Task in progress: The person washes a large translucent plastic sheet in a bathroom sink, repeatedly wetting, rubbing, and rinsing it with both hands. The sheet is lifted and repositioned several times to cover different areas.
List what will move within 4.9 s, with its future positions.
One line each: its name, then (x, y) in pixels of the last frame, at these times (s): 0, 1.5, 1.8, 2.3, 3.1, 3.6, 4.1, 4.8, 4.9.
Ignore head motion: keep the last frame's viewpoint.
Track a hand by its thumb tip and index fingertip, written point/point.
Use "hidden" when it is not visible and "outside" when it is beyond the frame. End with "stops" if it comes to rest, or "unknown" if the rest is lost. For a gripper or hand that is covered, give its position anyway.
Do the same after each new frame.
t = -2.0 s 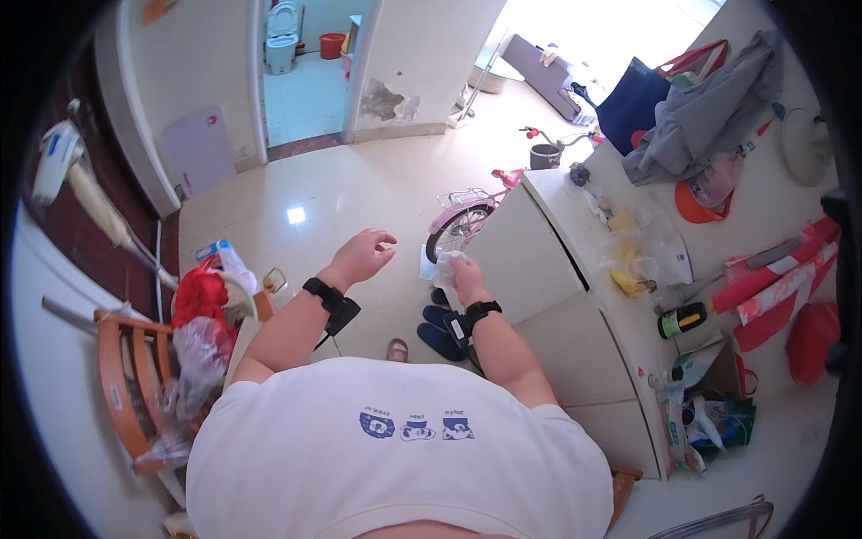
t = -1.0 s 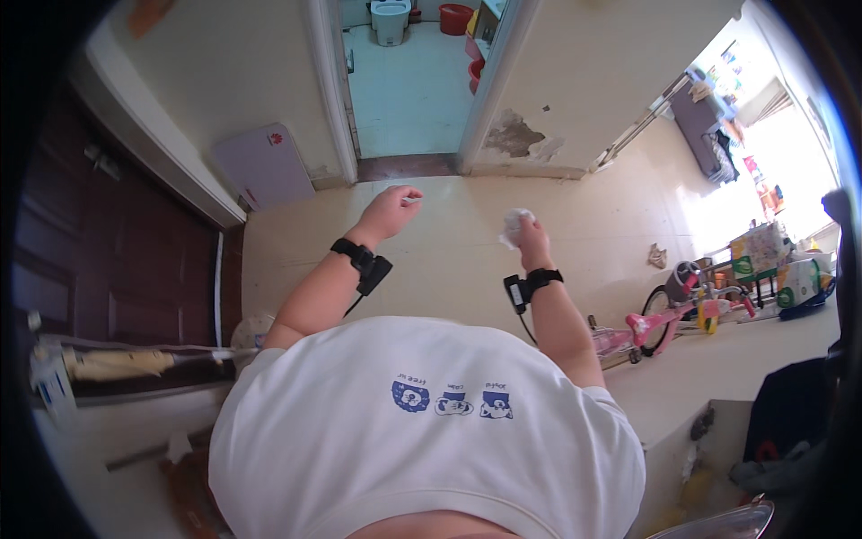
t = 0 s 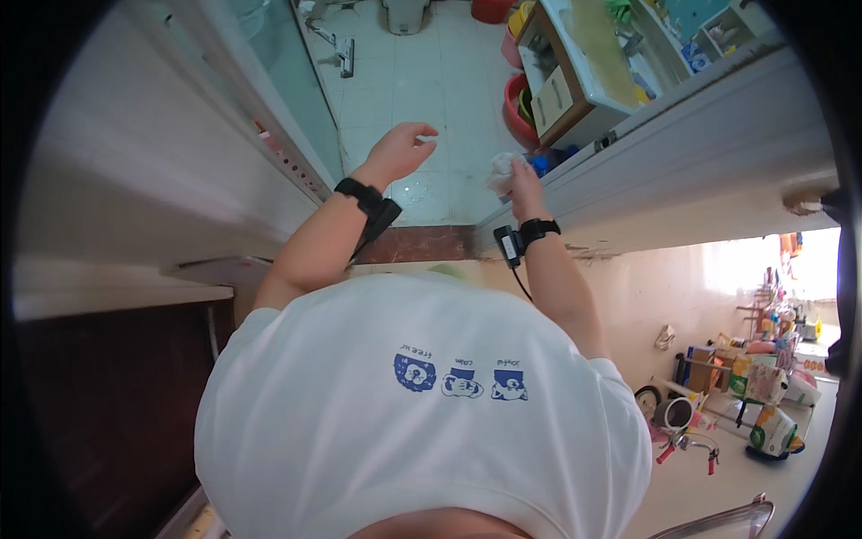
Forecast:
crumpled white wipe: (502, 172) (589, 60) (580, 69) (599, 71) (607, 62) stops
long-handled squeegee mop: (318, 31) (318, 31) (318, 31) (318, 31) (318, 31) (264, 15) (265, 15) outside outside
left hand: (433, 145)/(432, 135) (484, 1)/(479, 2) (514, 0)/(511, 2) outside outside (261, 4)/(252, 18) (252, 4)/(249, 10) outside outside
right hand: (514, 158)/(509, 158) (589, 67)/(593, 65) (573, 76)/(581, 77) (596, 76)/(611, 80) (472, 16)/(478, 13) (434, 11)/(443, 11) (412, 11)/(417, 11) outside outside

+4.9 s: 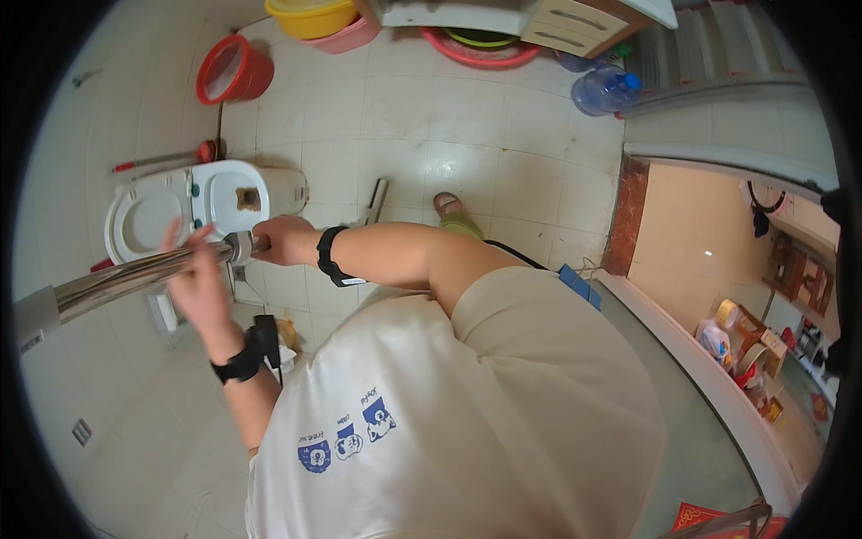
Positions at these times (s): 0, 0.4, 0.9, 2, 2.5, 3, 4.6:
long-handled squeegee mop: (222, 251) (362, 146) (486, 115) (349, 131) (312, 164) (263, 286) (237, 381)
left hand: (200, 241)/(187, 222) (179, 154)/(168, 129) (421, 83)/(421, 82) (236, 160)/(235, 158) (219, 210)/(221, 210) (194, 389)/(197, 386) (204, 459)/(210, 457)
right hand: (259, 259)/(267, 247) (390, 155)/(391, 150) (512, 133)/(513, 131) (409, 128)/(413, 127) (352, 153)/(351, 153) (286, 270)/(289, 271) (256, 355)/(254, 354)

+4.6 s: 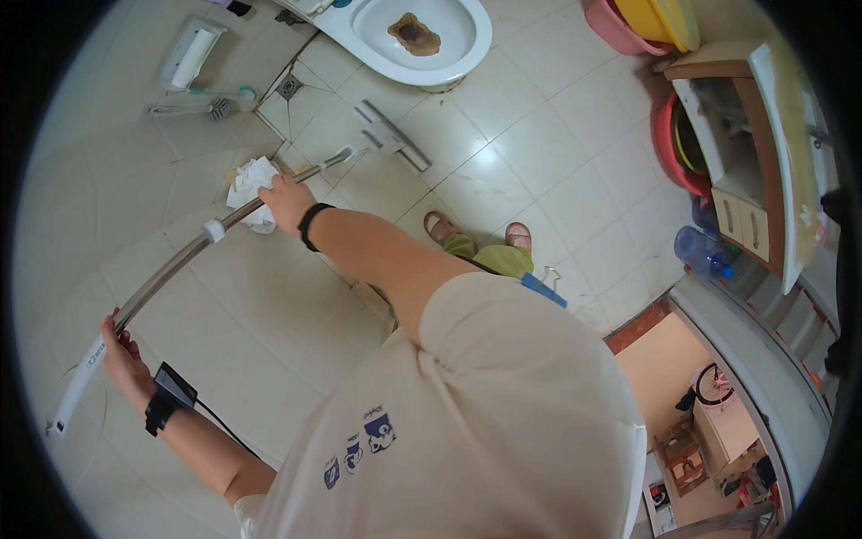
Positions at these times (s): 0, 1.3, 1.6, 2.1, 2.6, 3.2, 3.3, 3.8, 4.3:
crumpled white wipe: (805, 217) (805, 217) (805, 217) (798, 210) (791, 164) (789, 125) (790, 125) stops
large translucent yellowish plastic sheet: (797, 155) (797, 155) (797, 155) (797, 155) (807, 150) hidden (803, 123) hidden (812, 134)
left hand: (108, 321)/(115, 318) (751, 35)/(740, 24) (790, 127)/(786, 115) (795, 124)/(795, 105) (807, 125)/(804, 121) (789, 122)/(794, 121) (800, 130)/(802, 129) (795, 116)/(798, 115) (774, 111)/(775, 106)
right hand: (281, 201)/(276, 198) (750, 232)/(752, 225) (773, 234)/(777, 230) (781, 204)/(788, 202) (772, 160)/(774, 151) (770, 123)/(775, 113) (769, 125)/(773, 114) (771, 125)/(776, 112) (784, 123)/(782, 118)

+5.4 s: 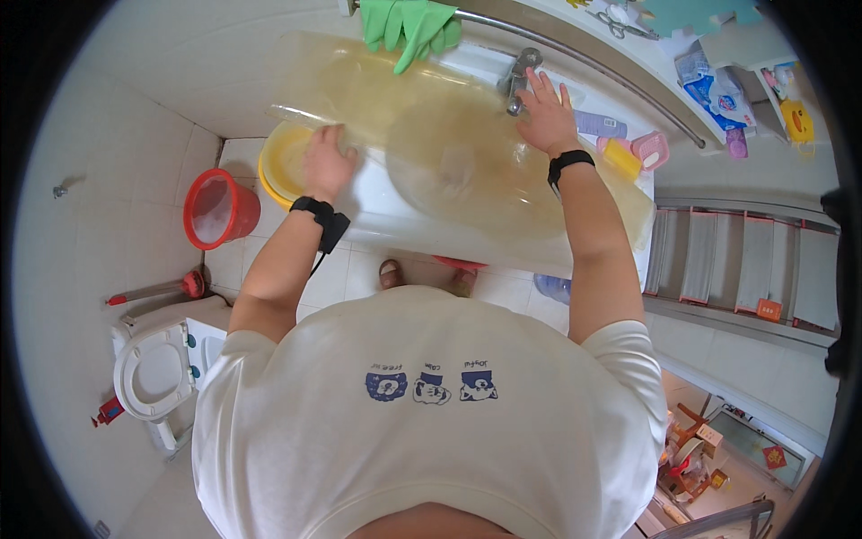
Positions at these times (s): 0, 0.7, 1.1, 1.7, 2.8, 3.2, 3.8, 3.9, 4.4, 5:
crumpled white wipe: hidden (563, 169) (559, 184) (552, 206) (527, 129) hidden hidden hidden hidden hidden
large translucent yellowish plastic sheet: (451, 148) (450, 138) (428, 157) (458, 167) (421, 157) (393, 145) (381, 153) (388, 155) (427, 162) (463, 179)
left hand: (352, 147)/(339, 125) (321, 122)/(314, 122) (267, 165)/(261, 159) (423, 232)/(421, 196) (372, 210)/(362, 191) (258, 148)/(255, 148) (275, 176)/(279, 172) (276, 181)/(279, 177) (265, 190)/(268, 186) (386, 219)/(388, 181)
right hand: (521, 118)/(520, 91) (538, 183)/(547, 167) (426, 200)/(443, 167) (508, 217)/(533, 195) (492, 130)/(520, 117) (366, 107)/(401, 89) (313, 102)/(328, 81) (328, 103)/(345, 85) (526, 137)/(547, 134) (527, 174)/(546, 153)

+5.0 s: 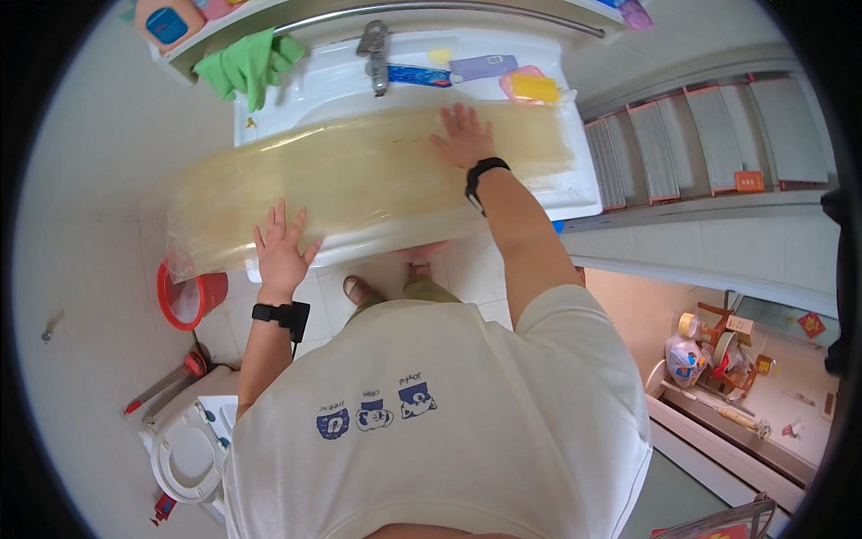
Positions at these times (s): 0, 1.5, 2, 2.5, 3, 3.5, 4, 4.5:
crumpled white wipe: hidden (502, 168) (504, 172) (508, 172) (519, 175) (531, 172) (530, 176) (504, 142)
large translucent yellowish plastic sheet: (364, 175) (402, 149) (401, 151) (398, 151) (400, 139) (385, 143) stops
left hand: (310, 243)/(296, 209) (434, 233)/(433, 172) (433, 237)/(427, 175) (439, 243)/(424, 178) (459, 216)/(432, 163) (425, 234)/(416, 213) (430, 220)/(418, 205) (424, 217)/(412, 203)
right hand: (432, 141)/(445, 112) (490, 212)/(490, 179) (494, 219)/(493, 185) (497, 218)/(497, 186) (510, 217)/(506, 185) (511, 206)/(514, 176) (513, 203)/(521, 173) (551, 200)/(555, 179)

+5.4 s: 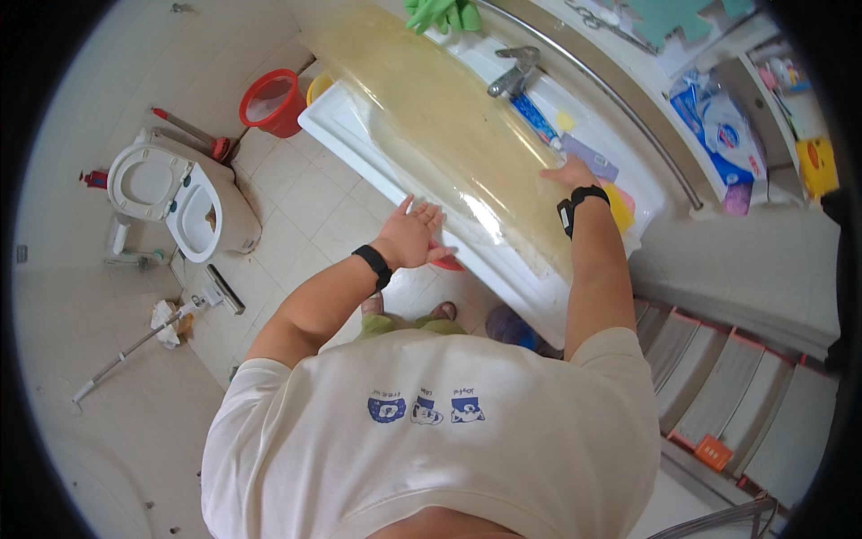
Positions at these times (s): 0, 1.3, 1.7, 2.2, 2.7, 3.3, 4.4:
crumpled white wipe: (560, 159) (579, 160) (550, 238) (587, 238) (503, 262) (426, 146) (361, 126)
large translucent yellowish plastic sheet: (451, 135) (415, 80) (372, 88) (409, 78) (410, 132) (407, 128) (396, 124)
left hand: (447, 251)/(438, 212) (455, 189)/(454, 159) (345, 71)/(355, 33) (358, 21)/(368, 12) (329, 126)/(350, 109) (346, 165)/(373, 135) (324, 144)/(335, 115)
right hand: (542, 175)/(565, 157) (583, 174)/(579, 159) (556, 241)/(555, 226) (587, 253)/(590, 226) (487, 267)/(518, 251) (429, 157)/(438, 141) (331, 151)/(355, 127)

